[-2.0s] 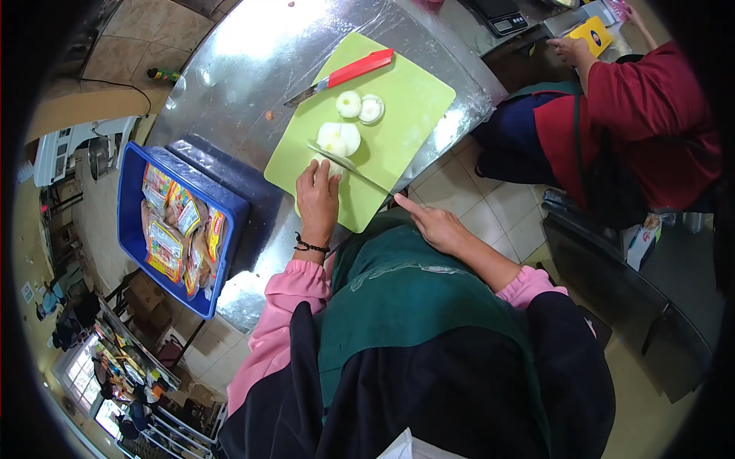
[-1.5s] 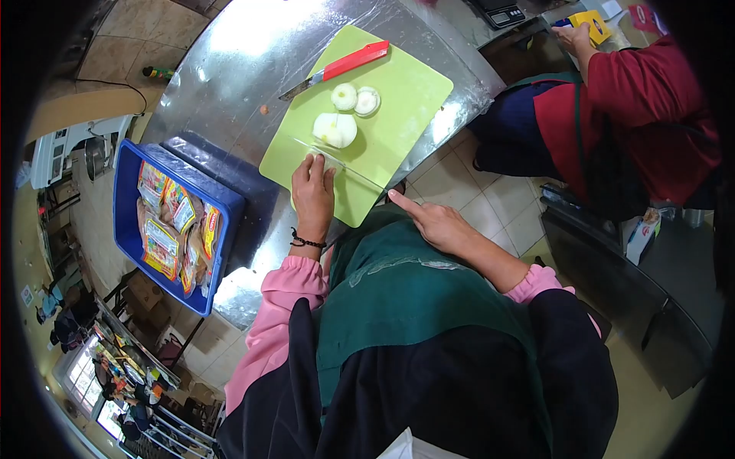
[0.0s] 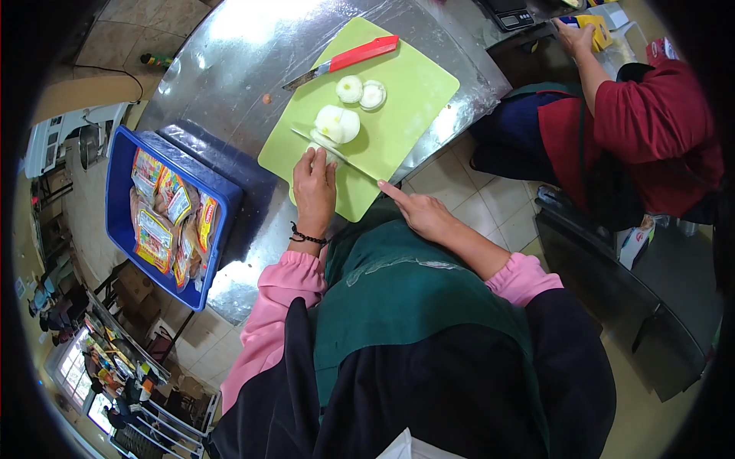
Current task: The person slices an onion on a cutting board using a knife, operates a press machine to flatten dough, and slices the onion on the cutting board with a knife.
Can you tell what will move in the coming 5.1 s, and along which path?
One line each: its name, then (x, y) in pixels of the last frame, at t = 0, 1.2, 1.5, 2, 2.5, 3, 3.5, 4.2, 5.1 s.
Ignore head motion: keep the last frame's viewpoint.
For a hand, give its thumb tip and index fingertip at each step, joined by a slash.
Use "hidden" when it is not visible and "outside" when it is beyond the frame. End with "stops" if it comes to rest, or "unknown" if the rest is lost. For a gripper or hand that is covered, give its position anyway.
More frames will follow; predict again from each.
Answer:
large kitchen knife with pale handle: (354, 166) (364, 175) (355, 169) (363, 176) (350, 169) (366, 180) (356, 175) stops
right hand: (403, 207)/(383, 182) (412, 217)/(392, 191) (399, 208)/(383, 184) (411, 219)/(393, 193) (394, 208)/(378, 185) (409, 223)/(394, 195) (400, 215)/(384, 191) stops

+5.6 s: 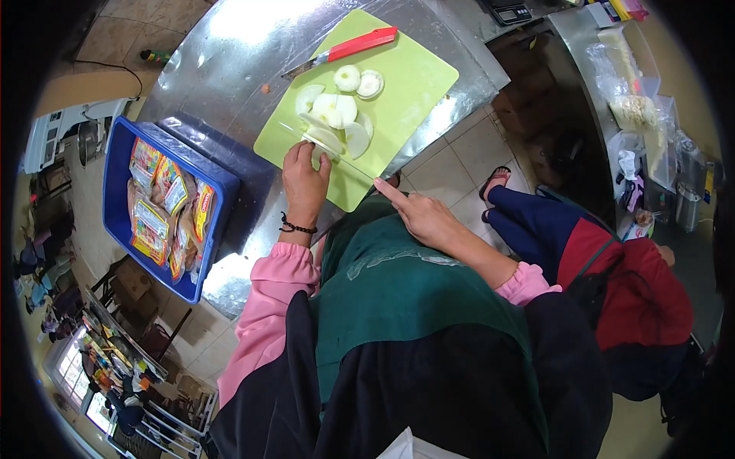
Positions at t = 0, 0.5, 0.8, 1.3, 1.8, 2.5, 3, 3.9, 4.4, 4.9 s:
large kitchen knife with pale handle: (351, 166) (350, 164) (345, 158) (346, 167) (339, 159) (343, 168) (333, 161) (334, 159) (328, 153) (323, 152)
left hand: (323, 155)/(312, 143) (324, 155)/(315, 144) (323, 156)/(314, 145) (323, 156)/(312, 146) (323, 157)/(312, 147) (323, 158)/(311, 147) (322, 155)/(310, 146) (273, 89)/(246, 81) (312, 149)/(301, 143) (313, 150)/(297, 143)
right hand: (401, 210)/(379, 181) (397, 208)/(377, 178) (385, 196)/(370, 172) (399, 211)/(374, 183) (382, 198)/(365, 171) (392, 210)/(370, 182) (380, 199)/(359, 173) (377, 197)/(355, 171) (374, 195)/(351, 164) (372, 193)/(345, 162)

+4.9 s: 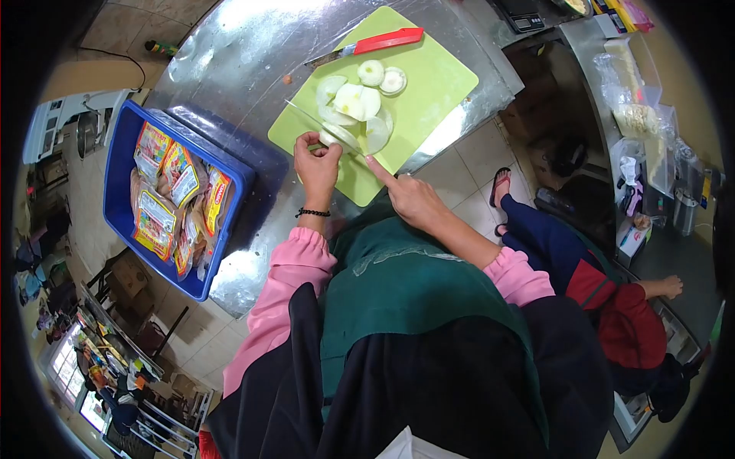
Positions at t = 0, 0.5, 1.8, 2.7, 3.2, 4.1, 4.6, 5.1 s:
large kitchen knife with pale handle: (348, 146) (343, 148) (335, 143) (365, 165) (351, 154) (348, 149) (381, 131) (393, 142)
left hand: (336, 144)/(319, 137) (335, 143)/(319, 137) (334, 145)/(319, 137) (335, 145)/(320, 139) (332, 137)/(317, 136) (328, 142)/(315, 136) (327, 150)/(338, 112) (331, 144)/(349, 120)
right hand: (395, 190)/(370, 158) (395, 191)/(366, 160) (383, 186)/(355, 156) (410, 208)/(385, 177) (402, 198)/(372, 168) (399, 195)/(370, 162) (417, 186)/(405, 149) (425, 196)/(418, 161)

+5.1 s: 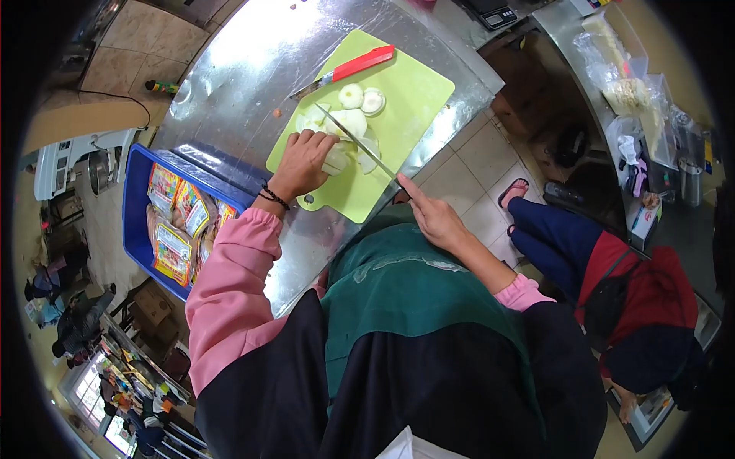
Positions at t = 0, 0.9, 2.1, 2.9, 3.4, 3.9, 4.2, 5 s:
large kitchen knife with pale handle: (377, 160) (348, 172) (344, 171) (359, 176) (360, 179) (342, 167) (372, 183) (357, 180)
peeled onion half: (334, 160) (321, 169) stops
left hand: (322, 169)/(335, 145) (326, 170)/(302, 160) (322, 162)/(310, 160) stops
right hand: (415, 207)/(402, 175) (396, 205)/(372, 177) (400, 211)/(368, 182) (411, 211)/(381, 186) (416, 215)/(386, 190) (398, 201)/(366, 177) (425, 219)/(397, 194) (411, 215)/(381, 188)

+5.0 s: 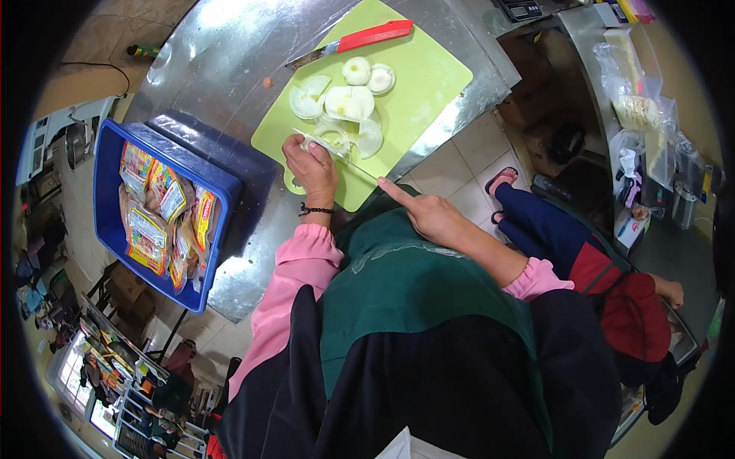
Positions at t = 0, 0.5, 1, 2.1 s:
large kitchen knife with pale handle: (356, 166) (343, 158) (363, 172) (380, 173)
left hand: (315, 143)/(301, 138) (316, 144)/(302, 139) (314, 139)/(298, 135) (337, 154)/(294, 131)
right hand: (412, 209)/(383, 178) (399, 200)/(367, 171) (412, 211)/(383, 182) (417, 207)/(398, 174)

